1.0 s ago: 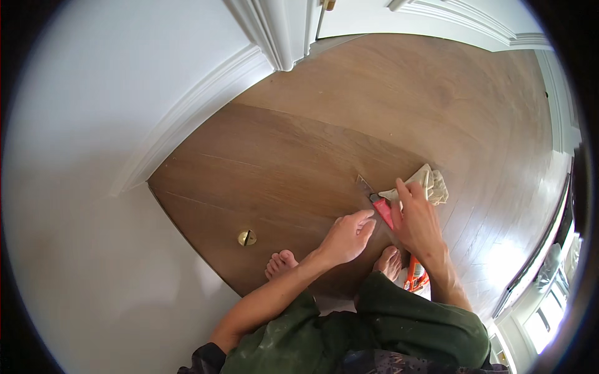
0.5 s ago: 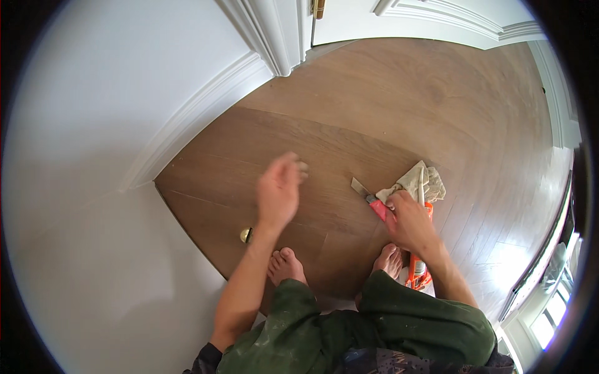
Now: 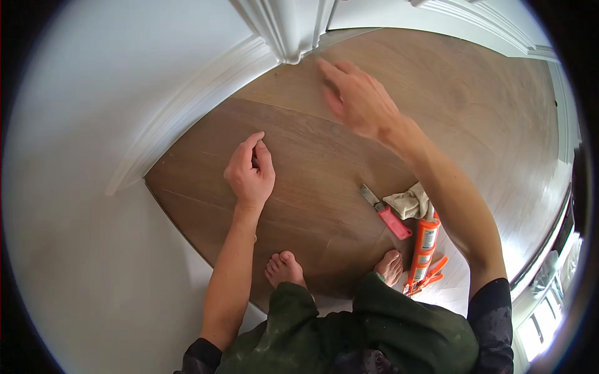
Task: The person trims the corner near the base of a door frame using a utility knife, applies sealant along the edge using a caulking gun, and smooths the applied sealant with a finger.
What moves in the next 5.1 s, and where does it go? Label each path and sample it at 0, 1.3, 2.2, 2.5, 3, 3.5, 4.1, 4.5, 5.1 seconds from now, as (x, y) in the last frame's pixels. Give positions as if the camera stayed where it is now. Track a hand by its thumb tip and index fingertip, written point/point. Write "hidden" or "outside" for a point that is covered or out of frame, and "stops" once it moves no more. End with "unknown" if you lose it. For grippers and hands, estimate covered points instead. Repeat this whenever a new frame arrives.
red-handled utility knife: (387, 214) (387, 214) (385, 151) (356, 86) (348, 80) (346, 78) (350, 75) (345, 72) (344, 73)
right hand: (330, 88)/(324, 67) (405, 231)/(410, 206) (396, 182)/(398, 169) (370, 106)/(370, 95) (362, 97)/(366, 90) (362, 95)/(371, 94) (366, 90)/(379, 94) (359, 89)/(367, 81) (357, 89)/(364, 79)

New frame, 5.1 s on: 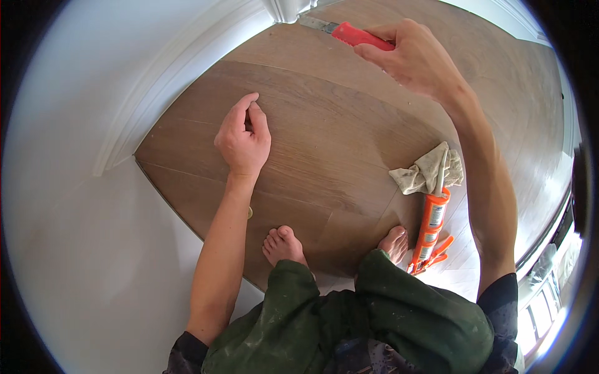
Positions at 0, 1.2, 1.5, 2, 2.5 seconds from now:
red-handled utility knife: (346, 33) (415, 217) (419, 230) (456, 237) (441, 223)
crumpled beige rag: (429, 170) (429, 170) (429, 170) (433, 170) (444, 175)
left hand: (253, 103)/(255, 95) (307, 128)/(309, 116) (385, 188)/(381, 179) (402, 187)/(401, 187) (416, 192)/(415, 192)
right hand: (361, 45)/(368, 40) (410, 232)/(410, 229) (411, 247)/(415, 236) (439, 237)/(443, 239) (413, 237)/(436, 229)

